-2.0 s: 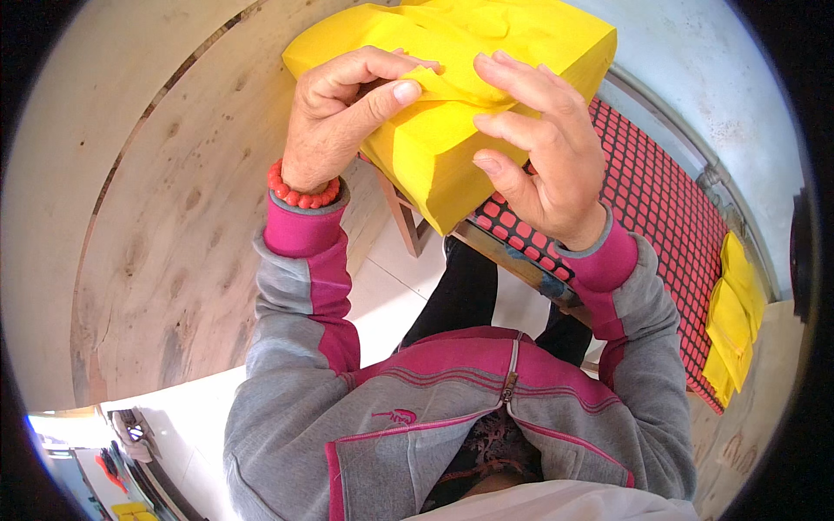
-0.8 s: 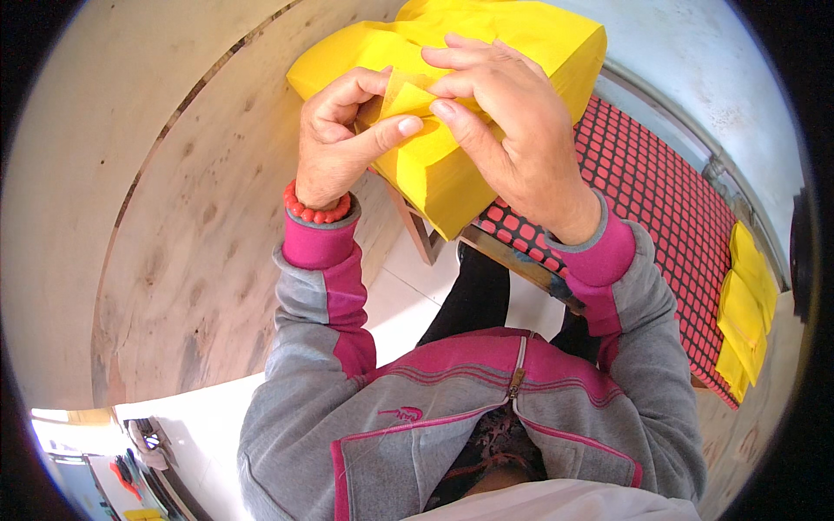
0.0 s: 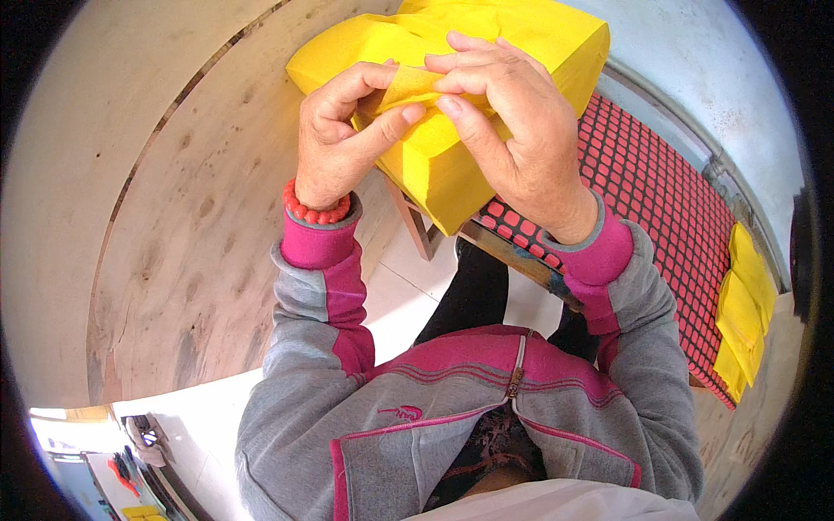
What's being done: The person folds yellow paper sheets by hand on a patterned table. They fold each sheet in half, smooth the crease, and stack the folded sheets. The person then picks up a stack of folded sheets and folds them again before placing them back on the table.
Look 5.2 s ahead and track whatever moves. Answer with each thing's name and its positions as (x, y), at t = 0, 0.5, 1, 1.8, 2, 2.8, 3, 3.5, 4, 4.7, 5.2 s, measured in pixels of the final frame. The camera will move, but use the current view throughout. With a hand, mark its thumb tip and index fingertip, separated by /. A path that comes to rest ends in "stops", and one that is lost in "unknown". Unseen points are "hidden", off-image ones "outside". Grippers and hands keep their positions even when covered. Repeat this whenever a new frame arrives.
large stack of yellow sheets: (447, 89) (441, 98) (440, 99) (443, 97) (443, 99) (444, 98) (458, 109) (446, 174) (455, 152) (447, 108) (431, 104)
left hand: (415, 117)/(409, 82) (387, 90)/(386, 88) (380, 119)/(415, 103) (403, 107)/(400, 99) (400, 106)/(392, 94) (386, 126)/(424, 116) (383, 130)/(423, 117) (348, 100)/(375, 78) (364, 103)/(387, 83) (399, 108)/(427, 101) (389, 106)/(422, 99)
right hand: (447, 102)/(454, 86) (467, 147)/(462, 127) (457, 126)/(453, 118) (464, 98)/(465, 78) (463, 135)/(464, 121) (523, 79)/(522, 64) (587, 98)/(557, 67) (533, 308)/(536, 306) (558, 246)/(564, 233) (521, 238)/(533, 228) (465, 140)/(451, 120)

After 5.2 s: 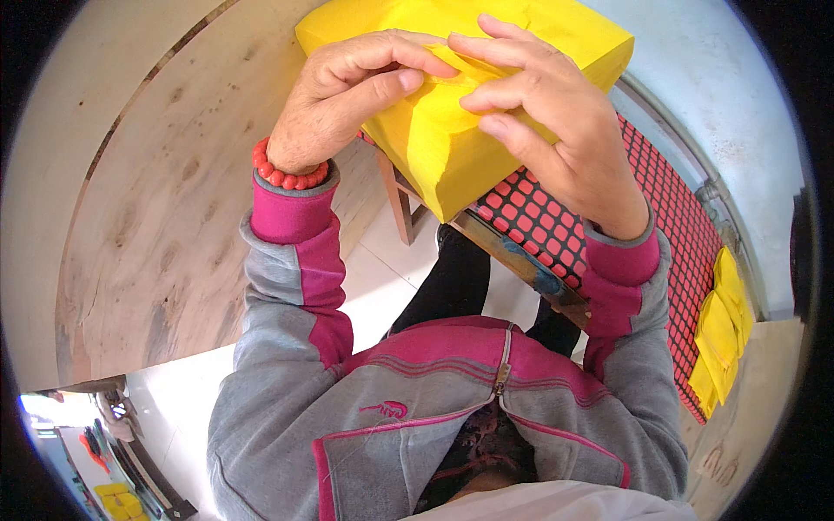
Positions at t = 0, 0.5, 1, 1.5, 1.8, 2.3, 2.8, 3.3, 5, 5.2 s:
left hand: (409, 76)/(445, 75) (409, 82)/(445, 79) (419, 94)/(435, 85) (408, 69)/(413, 63) (401, 89)/(427, 79) (422, 94)/(427, 86) (412, 78)/(420, 69) (420, 100)/(427, 90) (407, 95)/(423, 85) (399, 110)/(423, 92)
right hand: (487, 124)/(477, 101) (485, 106)/(481, 97) (485, 103)/(487, 86) (477, 112)/(489, 97) (477, 110)/(491, 96) (483, 105)/(500, 87) (477, 110)/(490, 96) (481, 100)/(486, 88) stops

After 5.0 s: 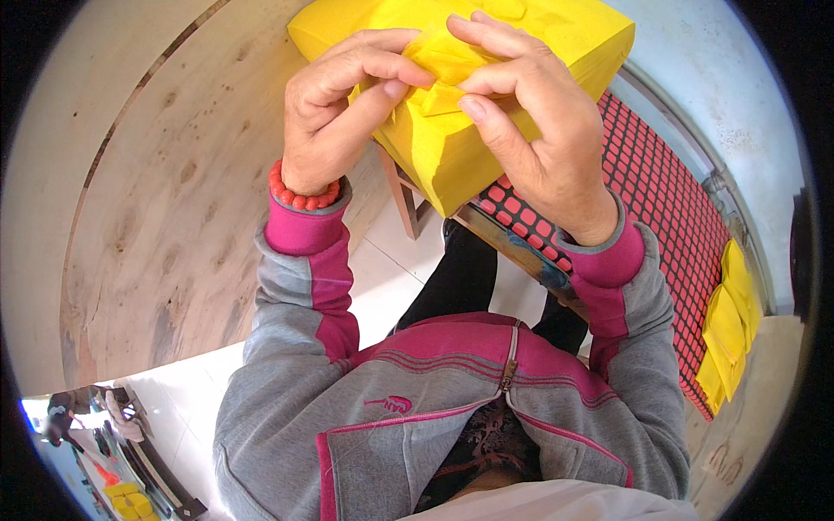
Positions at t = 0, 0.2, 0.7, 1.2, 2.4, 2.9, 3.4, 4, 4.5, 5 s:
large stack of yellow sheets: (453, 76) (453, 76) (457, 74) (460, 73) (488, 129) (478, 83) (459, 75) stops
left hand: (400, 88)/(416, 78) (392, 105)/(416, 85) (399, 103)/(412, 85) (403, 101)/(406, 88) (396, 67)/(378, 70) (405, 81)/(438, 82) (390, 92)/(434, 85) (393, 96)/(427, 90) (397, 99)/(420, 84) (416, 79)/(412, 66)
right hand: (472, 100)/(480, 85) (475, 97)/(477, 84) (483, 99)/(483, 89) (485, 92)/(481, 85) (554, 234)/(563, 219) (509, 307)/(514, 294) (478, 114)/(465, 89) (486, 104)/(480, 91) (476, 100)/(485, 89) (478, 112)/(489, 87)

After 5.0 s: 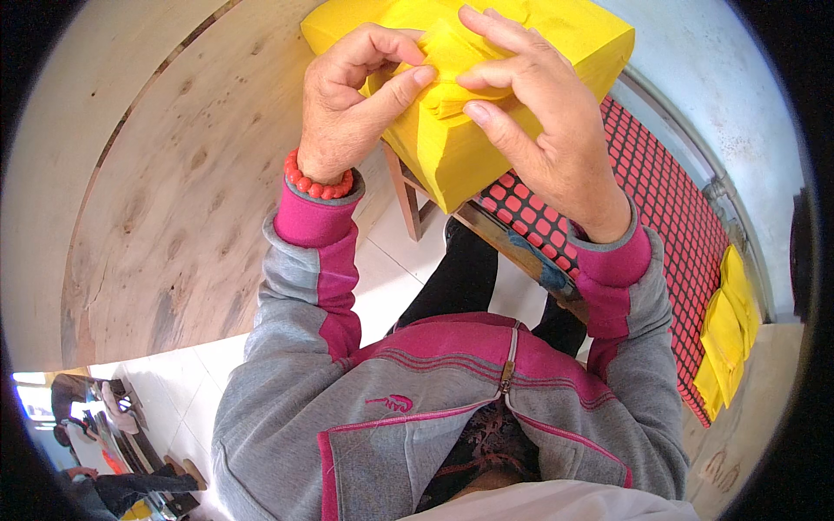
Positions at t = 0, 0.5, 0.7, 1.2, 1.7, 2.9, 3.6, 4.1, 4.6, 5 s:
large stack of yellow sheets: (461, 76) (459, 76) (457, 76) (461, 78) (460, 79) (465, 163) (472, 83) (457, 77) (461, 77) (464, 76)
left hand: (422, 76)/(419, 64) (405, 84)/(425, 75) (417, 83)/(426, 72) (411, 73)/(419, 66) (400, 103)/(425, 82) (407, 79)/(438, 74) (400, 81)/(442, 81) (397, 82)/(439, 80) (412, 92)/(429, 81) (418, 70)/(417, 63)
right hand: (480, 107)/(491, 84) (478, 96)/(480, 85) (480, 92)/(487, 80) (477, 96)/(480, 84) (476, 102)/(473, 88) (544, 238)/(552, 227) (524, 275)/(522, 270) (476, 96)/(480, 82) (481, 94)/(481, 80) (477, 99)/(487, 75)

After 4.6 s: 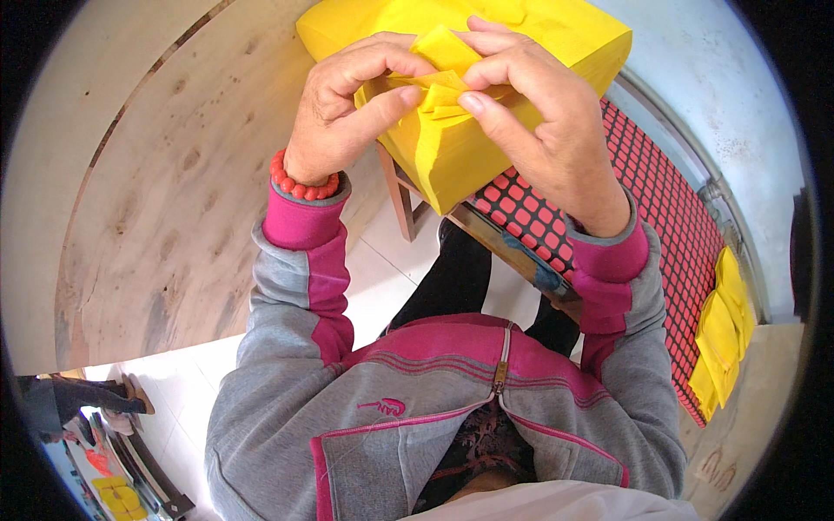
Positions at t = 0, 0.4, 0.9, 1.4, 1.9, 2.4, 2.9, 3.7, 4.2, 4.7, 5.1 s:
left hand: (406, 93)/(424, 81) (413, 70)/(412, 63) (400, 89)/(417, 76) (406, 71)/(407, 64) (404, 88)/(415, 77) (404, 72)/(404, 65) (403, 90)/(415, 78) (397, 79)/(414, 75) (407, 96)/(414, 84) (410, 86)/(410, 81) (413, 98)/(413, 82)
right hand: (477, 95)/(477, 81) (473, 100)/(483, 75) (472, 95)/(475, 78) (468, 93)/(477, 76) (469, 97)/(476, 79) (467, 100)/(479, 80) (470, 95)/(475, 80) (470, 98)/(475, 86) (471, 96)/(475, 83) (472, 103)/(495, 81) (474, 108)/(477, 85)

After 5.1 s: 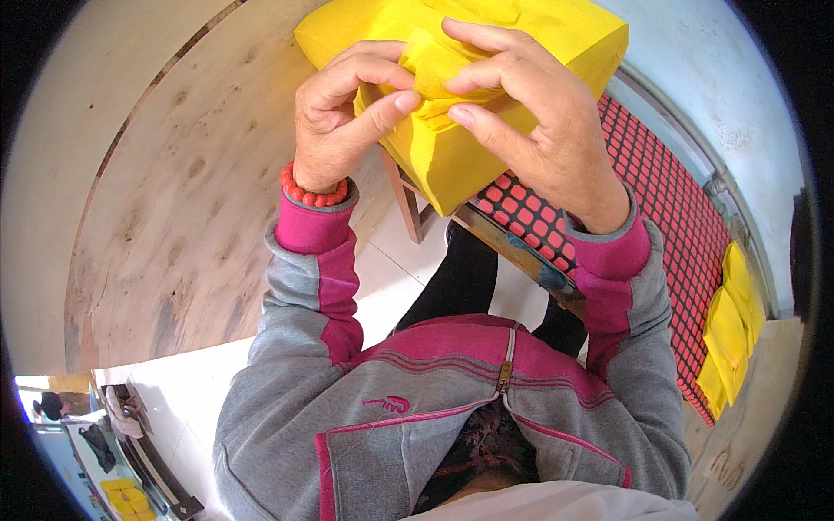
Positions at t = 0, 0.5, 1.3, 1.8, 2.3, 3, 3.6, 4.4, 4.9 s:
large stack of yellow sheets: (453, 76) (453, 75) (457, 72) (456, 75) (455, 76) (452, 75) (452, 79) (458, 161) (501, 74)
left hand: (408, 102)/(408, 87) (413, 109)/(415, 91) (415, 102)/(416, 85) (419, 105)/(416, 80) (420, 108)/(417, 75) (423, 106)/(419, 73) (421, 106)/(413, 83) (390, 56)/(390, 48) (346, 63)/(368, 58)
right hand: (468, 110)/(469, 87) (470, 113)/(484, 93) (458, 94)/(463, 86) (450, 96)/(465, 79) (454, 93)/(461, 77) (457, 88)/(461, 73) (460, 86)/(475, 65) (534, 251)/(540, 241) (535, 243)/(537, 232)

